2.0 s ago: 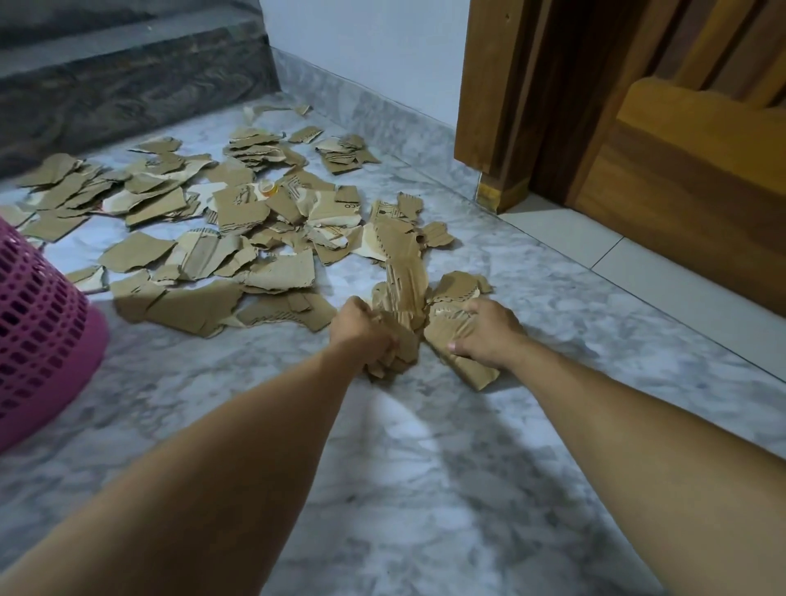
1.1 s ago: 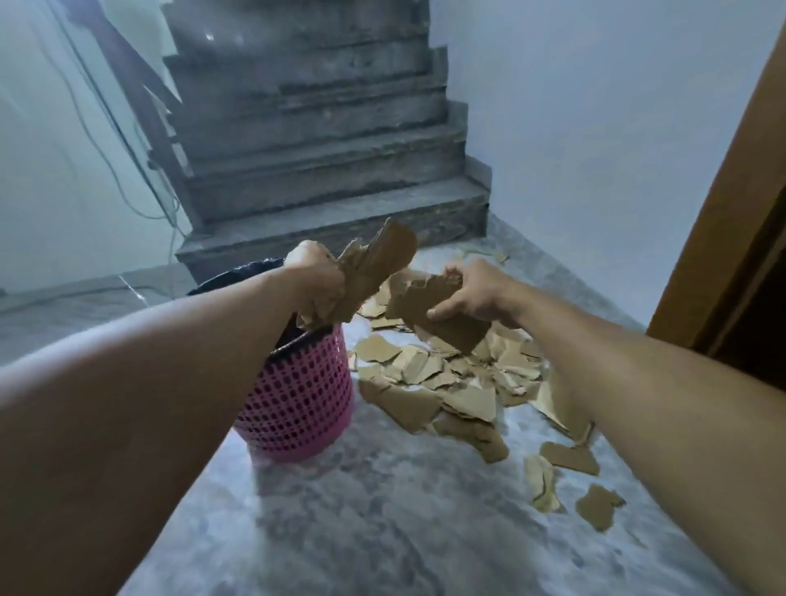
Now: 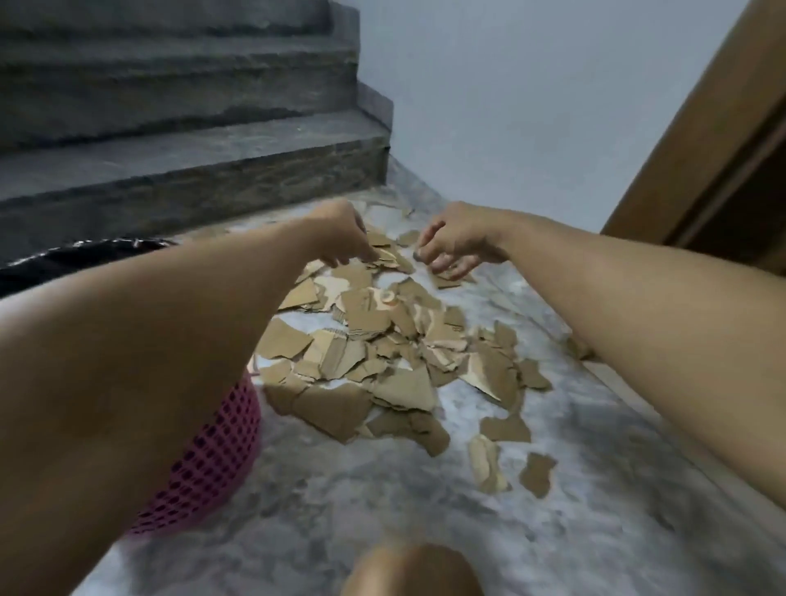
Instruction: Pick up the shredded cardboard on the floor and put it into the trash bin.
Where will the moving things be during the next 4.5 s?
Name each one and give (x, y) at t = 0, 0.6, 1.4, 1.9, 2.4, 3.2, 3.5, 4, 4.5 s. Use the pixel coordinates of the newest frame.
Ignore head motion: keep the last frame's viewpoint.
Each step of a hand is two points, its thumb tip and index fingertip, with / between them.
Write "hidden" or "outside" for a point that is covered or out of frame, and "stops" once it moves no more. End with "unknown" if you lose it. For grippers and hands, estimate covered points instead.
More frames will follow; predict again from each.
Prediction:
cardboard bunch with grayish piece: (404, 388) (412, 390) (422, 392) (357, 356) (364, 346) (361, 278) (287, 186) (8, 283) (116, 407)
bunch of brown and cream cardboard scraps: (491, 369) (491, 369) (478, 385) (444, 346) (431, 343) (434, 290) (375, 210) (116, 245) hidden
left hand: (378, 257)/(364, 252) (448, 390)/(420, 350) (415, 399)/(385, 389) (362, 363)/(339, 363) (364, 341)/(307, 362) (358, 296)/(334, 287) (284, 214)/(250, 201) (8, 329)/outside (130, 311)/(98, 313)
right hand: (421, 260)/(420, 256) (519, 398)/(533, 389) (464, 387)/(481, 375) (434, 342)/(441, 331) (424, 351)/(436, 302) (435, 298)/(435, 281) (379, 214)/(378, 196) (136, 256)/(132, 237) (221, 267)/(219, 256)

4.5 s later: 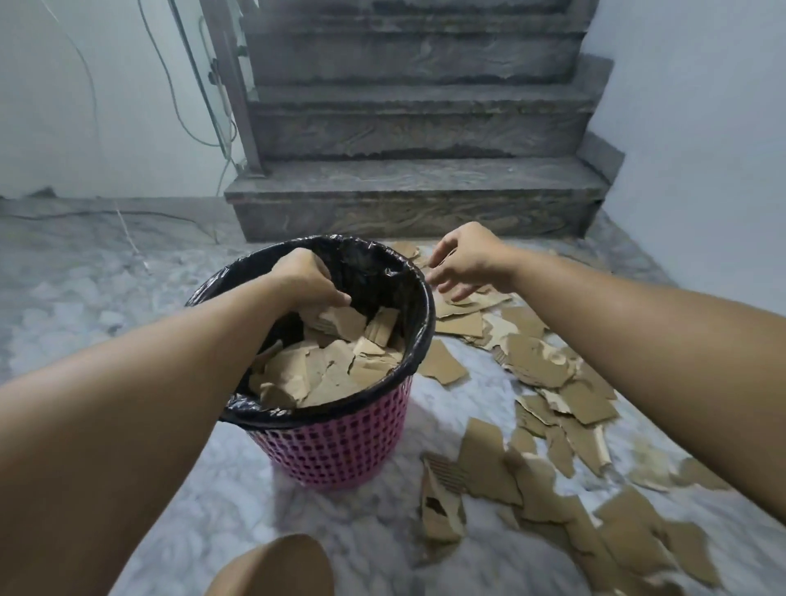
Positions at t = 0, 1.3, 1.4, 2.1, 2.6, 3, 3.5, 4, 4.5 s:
cardboard bunch with ribbed piece: (442, 492) (469, 475) (474, 477) (519, 451) (539, 456) (634, 467) outside outside (680, 364)
bunch of flat cardboard scraps: (626, 535) (631, 553) (624, 544) (563, 511) (611, 523) outside outside outside outside
left hand: (355, 300)/(334, 294) (480, 523)/(434, 472) (472, 503)/(430, 464) (500, 458)/(463, 432) (510, 470)/(497, 456) (598, 480)/(589, 469) outside outside/(671, 583) (599, 357)/(597, 348)
right hand: (430, 284)/(432, 274) (599, 563)/(629, 497) (605, 553)/(634, 506) (568, 537)/(567, 482) (588, 529)/(611, 496) (760, 541)/(774, 543) outside outside (716, 360)/(738, 366)

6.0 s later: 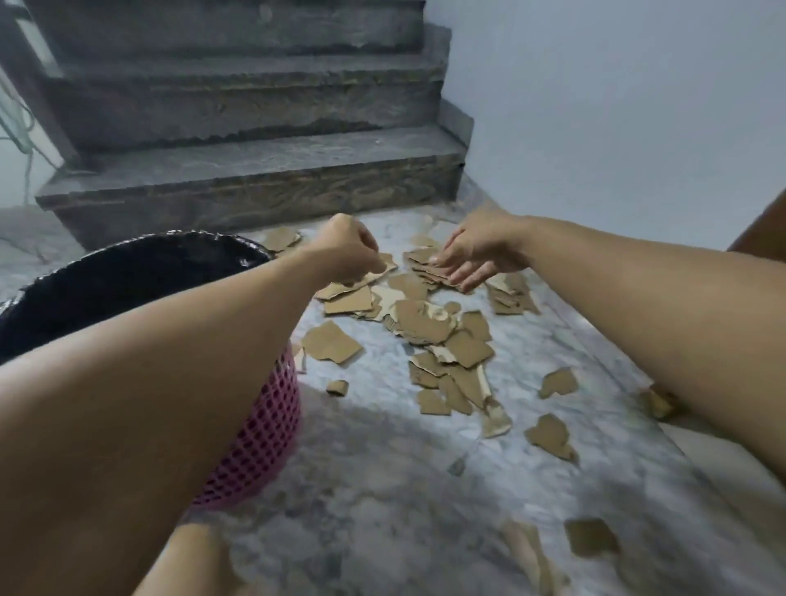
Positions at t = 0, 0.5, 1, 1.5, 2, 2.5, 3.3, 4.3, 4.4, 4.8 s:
handful of torn cardboard: (531, 553) (531, 553) (541, 536) (468, 405) (402, 360) (326, 338) (384, 371) (379, 392) (378, 395) (382, 386)
thick stack of cardboard scraps: hidden (597, 532) (584, 529) (541, 432) (490, 362) (443, 332) (417, 346) (419, 351) (414, 359) (416, 344)
left hand: (381, 267)/(376, 262) (509, 488)/(508, 450) (524, 543)/(530, 526) (468, 406)/(461, 389) (399, 355)/(387, 367) (322, 335)/(313, 348) (383, 367)/(350, 351) (369, 379)/(345, 380) (368, 378)/(344, 377) (378, 383)/(359, 372)
right hand: (433, 266)/(440, 268) (571, 464)/(572, 447) (596, 541)/(591, 511) (539, 441)/(559, 421) (487, 367)/(497, 367) (455, 330)/(460, 331) (427, 367)/(437, 348) (411, 346)/(422, 336) (407, 360)/(422, 339) (412, 340)/(423, 313)

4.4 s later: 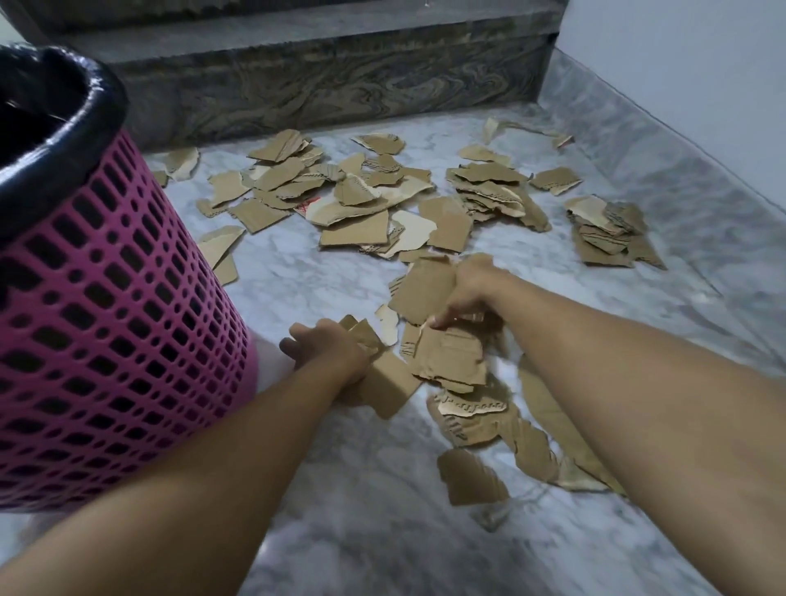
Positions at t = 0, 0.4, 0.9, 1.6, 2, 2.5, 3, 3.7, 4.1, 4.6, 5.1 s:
pink trash bin with black liner: (98, 283) (98, 283) (98, 283) (121, 330) (99, 317) (223, 221) (227, 195) stops
handful of torn cardboard: (375, 371) (370, 362) outside hidden hidden hidden hidden hidden hidden hidden hidden
thick stack of cardboard scraps: (440, 322) (437, 298) outside outside hidden hidden hidden hidden hidden hidden hidden
handful of small cardboard scraps: (473, 418) (473, 418) (473, 418) (473, 418) (473, 418) (473, 418) (473, 418) (480, 416) (487, 423) (478, 406) (500, 403)
cardboard bunch with long white-edged piece: (562, 424) (562, 424) (562, 424) (562, 424) (562, 424) (562, 424) (562, 424) (562, 424) (559, 377) (524, 394) (596, 367)
left hand: (363, 344)/(330, 338) (365, 356)/(342, 334) (49, 51)/(91, 40) outside outside outside outside/(92, 3) (481, 446)/(492, 345) (471, 464)/(489, 393) (468, 417)/(480, 380) (496, 418)/(488, 374)
right hand: (425, 323)/(455, 292) (429, 291)/(454, 244) outside outside (83, 91)/(74, 70) (262, 27)/(260, 13) outside (582, 394)/(589, 377) (582, 384)/(578, 385) (525, 421)/(536, 406) (572, 389)/(592, 376)

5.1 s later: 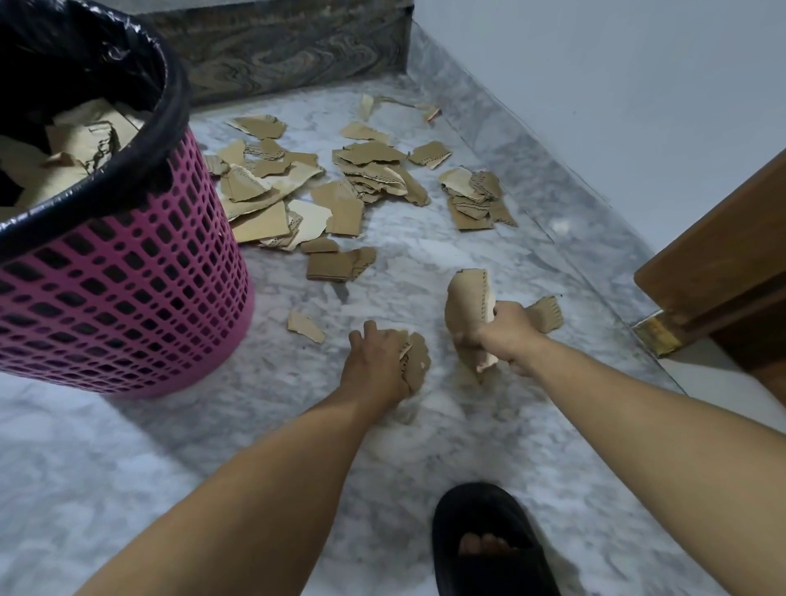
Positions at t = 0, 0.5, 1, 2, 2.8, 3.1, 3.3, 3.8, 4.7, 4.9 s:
handful of small cardboard scraps: (408, 360) (393, 347) (351, 306) (325, 302) (302, 63) outside outside hidden hidden hidden
cardboard bunch with long white-edged piece: (472, 317) (420, 332) (502, 275) (466, 266) (306, 13) outside outside hidden hidden hidden
cardboard bunch with square piece: (263, 222) (263, 222) (263, 222) (263, 222) (263, 222) (263, 222) (263, 222) (263, 222) (281, 237) (281, 235)
left hand: (405, 373)/(394, 340) (402, 359)/(390, 341) (354, 320)/(335, 306) (333, 318)/(307, 311) (302, 108)/(303, 101) outside outside outside (268, 219)/(234, 234) (265, 215)/(225, 234)
right hand: (456, 338)/(470, 325) (419, 348)/(420, 347) (509, 298)/(512, 300) (466, 285)/(471, 280) (331, 67)/(320, 26) outside outside outside (365, 146)/(395, 160) (354, 177)/(389, 162)

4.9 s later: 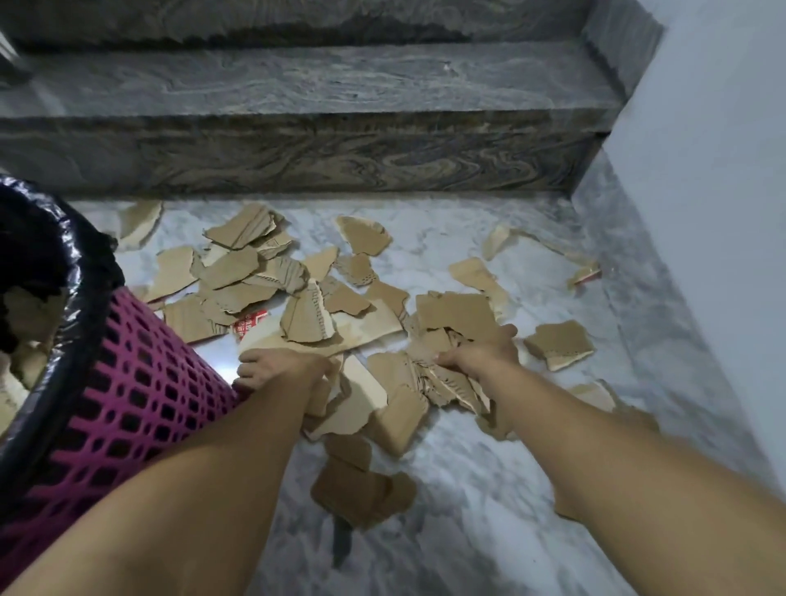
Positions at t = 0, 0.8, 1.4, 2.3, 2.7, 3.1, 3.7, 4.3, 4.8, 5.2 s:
pink trash bin with black liner: (86, 369) (86, 369) (86, 369) (147, 388) (25, 406) (17, 393) (19, 406) stops
cardboard bunch with square piece: (322, 391) (391, 440) (96, 131) outside hidden hidden hidden hidden hidden hidden
layered pile of cardboard scraps: (457, 344) (465, 385) outside outside hidden hidden hidden hidden hidden hidden
few brown cardboard scraps: hidden hidden (343, 520) (343, 520) (343, 520) (343, 520) (343, 520) (355, 523) (373, 469) (367, 465)
few brown cardboard scraps: hidden hidden (443, 527) (443, 527) (443, 527) (443, 527) (443, 527) (443, 527) (422, 448) (403, 439)
left hand: (312, 364)/(260, 375) (398, 431)/(363, 415) (95, 94)/(87, 71) outside outside outside outside (357, 530)/(342, 473) (382, 515)/(339, 447) (375, 498)/(349, 430)
right hand: (433, 356)/(494, 338) (464, 413)/(479, 387) (375, 72)/outside (6, 355)/(39, 315) outside outside (113, 357)/(222, 327) (451, 526)/(469, 477) (439, 471)/(441, 431) (397, 450)/(395, 415)

